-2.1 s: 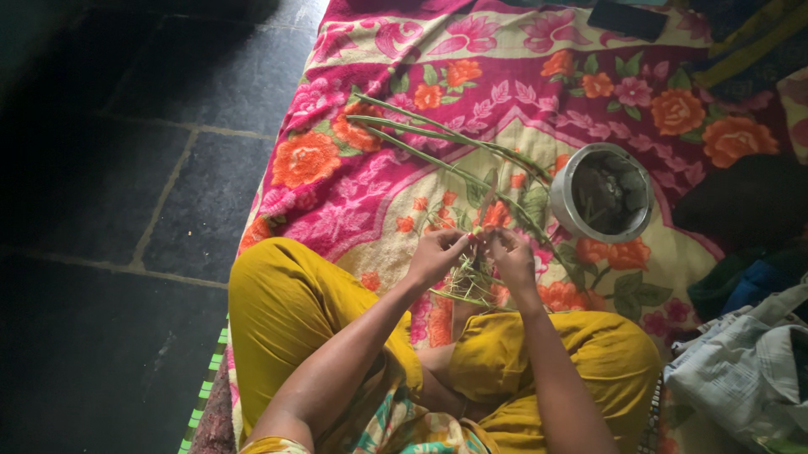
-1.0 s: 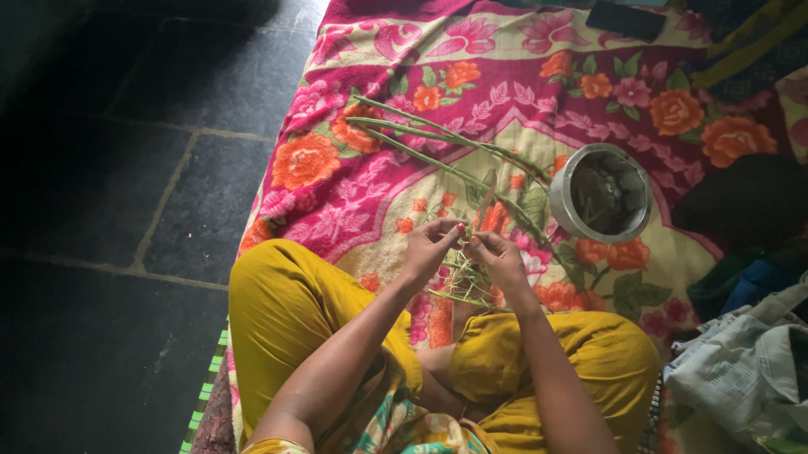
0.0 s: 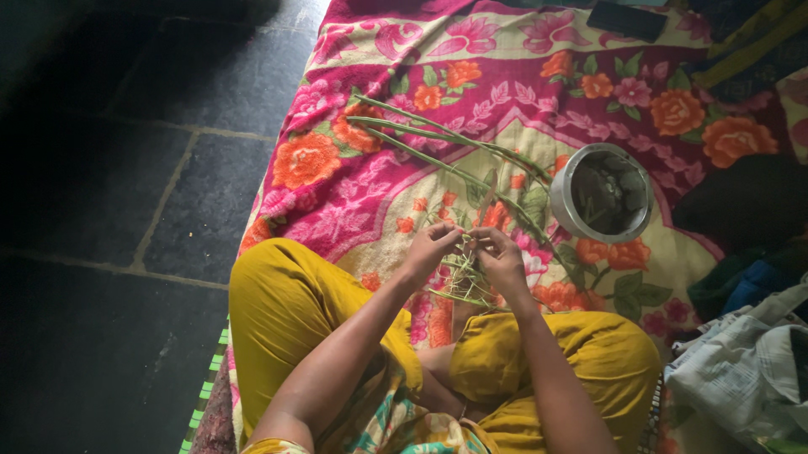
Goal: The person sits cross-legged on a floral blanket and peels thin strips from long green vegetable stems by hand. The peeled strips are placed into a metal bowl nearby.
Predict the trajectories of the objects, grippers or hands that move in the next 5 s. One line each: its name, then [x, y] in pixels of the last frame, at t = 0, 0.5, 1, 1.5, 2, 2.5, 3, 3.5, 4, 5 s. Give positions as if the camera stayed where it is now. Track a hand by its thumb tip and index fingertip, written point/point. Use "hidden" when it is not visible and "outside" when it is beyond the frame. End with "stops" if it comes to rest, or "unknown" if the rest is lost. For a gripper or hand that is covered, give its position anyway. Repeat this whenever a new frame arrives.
left hand: [460, 231]/[464, 234] [458, 232]/[459, 237] [463, 241]/[456, 247] [465, 233]/[465, 227] [460, 231]/[459, 226] [458, 232]/[461, 233] [459, 233]/[461, 229] [461, 234]/[464, 231] [456, 236]/[462, 235] [476, 248]/[474, 242]
right hand: [475, 247]/[470, 234] [487, 236]/[488, 222] [498, 227]/[491, 224] [473, 244]/[469, 235] [470, 245]/[472, 237] [467, 248]/[468, 240] [473, 244]/[470, 235] [475, 245]/[473, 234] [477, 248]/[474, 235] [483, 233]/[483, 229]

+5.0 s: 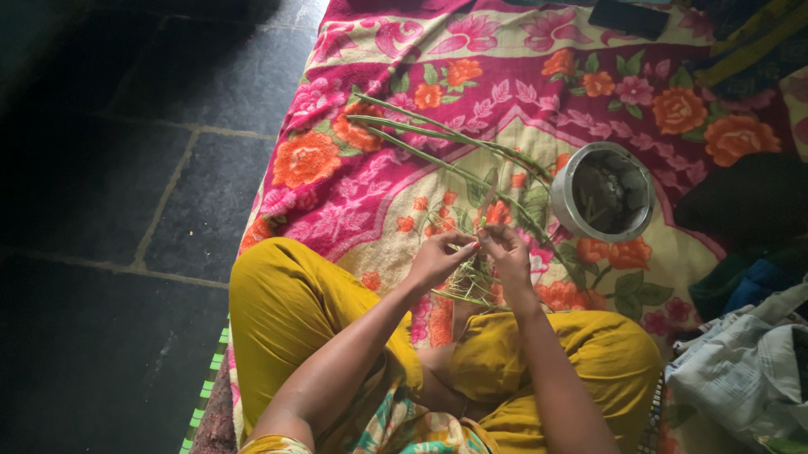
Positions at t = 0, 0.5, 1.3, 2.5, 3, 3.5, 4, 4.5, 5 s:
short green drumstick piece: [480, 237] [468, 232] [467, 236] [469, 238] [483, 233] [624, 205] hidden hidden hidden
long green drumstick stem: hidden hidden hidden hidden hidden [518, 287] [518, 287] [500, 264] [482, 241]
left hand: [476, 248]/[474, 242] [461, 228]/[461, 219] [460, 235]/[463, 232] [462, 238]/[463, 234] [455, 228]/[458, 232] [467, 239]/[466, 239] [447, 234]/[451, 226] [452, 258]/[450, 254] [469, 234]/[465, 224]
right hand: [483, 233]/[483, 229] [476, 239]/[476, 232] [467, 245]/[472, 240] [465, 247]/[470, 246] [484, 236]/[484, 228] [636, 212]/[624, 201] [555, 230]/[546, 222] [459, 261]/[460, 251] [481, 250]/[480, 239]

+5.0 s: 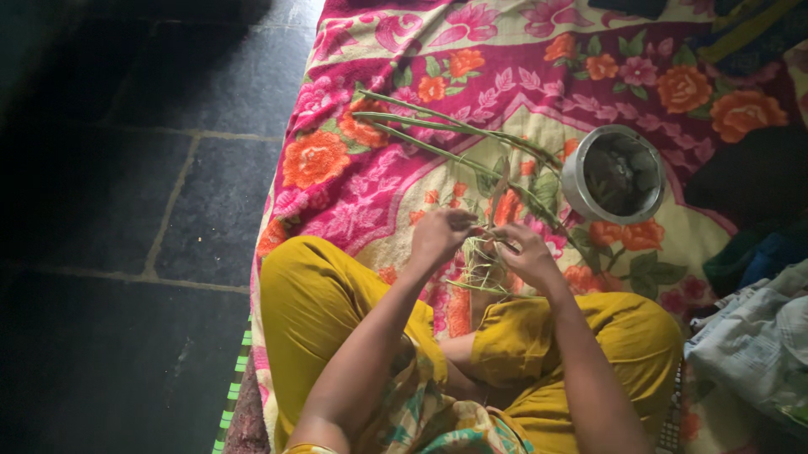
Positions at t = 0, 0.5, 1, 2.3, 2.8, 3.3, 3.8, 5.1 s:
long green drumstick stem: [495, 235] [496, 206] [448, 191] [505, 238] [577, 223] [645, 224] [485, 230] [538, 223]
left hand: [482, 228]/[477, 218] [477, 203]/[468, 181] [410, 171]/[410, 167] [493, 243]/[499, 235] [482, 238]/[486, 238] [489, 278]/[492, 247] [481, 229]/[481, 210] [489, 216]/[482, 205]
right hand: [495, 244]/[492, 233] [504, 231]/[500, 207] [522, 229]/[521, 229] [509, 238]/[513, 232] [601, 219]/[595, 215] [688, 223]/[685, 213] [481, 239]/[481, 227] [523, 229]/[511, 209]

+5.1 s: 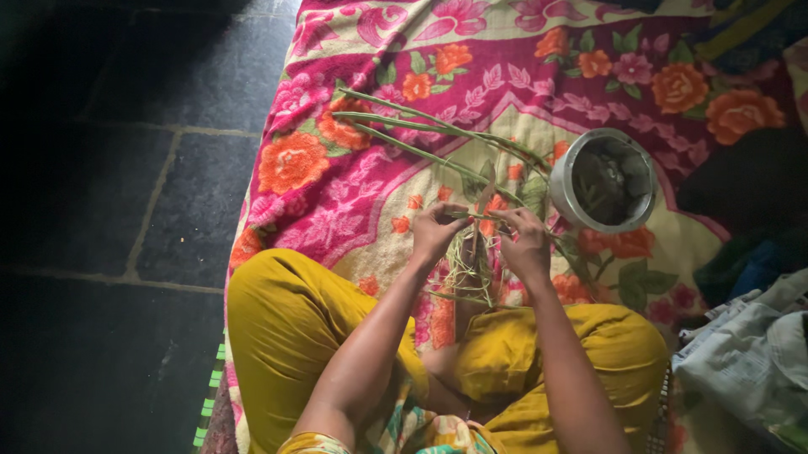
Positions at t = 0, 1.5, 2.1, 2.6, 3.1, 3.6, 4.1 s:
long green drumstick stem: [518, 227] [537, 247] [531, 249] [496, 234] [485, 223] [495, 220] [496, 215]
left hand: [470, 220]/[464, 209] [461, 236]/[470, 228] [465, 243]/[467, 234] [470, 216]/[472, 210] [467, 220]/[465, 207] [470, 220]/[469, 209] [472, 214]/[473, 205]
right hand: [503, 233]/[491, 213] [492, 238]/[488, 232] [493, 248]/[482, 228] [473, 227]/[479, 215] [485, 234]/[482, 219] [494, 218]/[497, 220] [495, 214]/[498, 214]

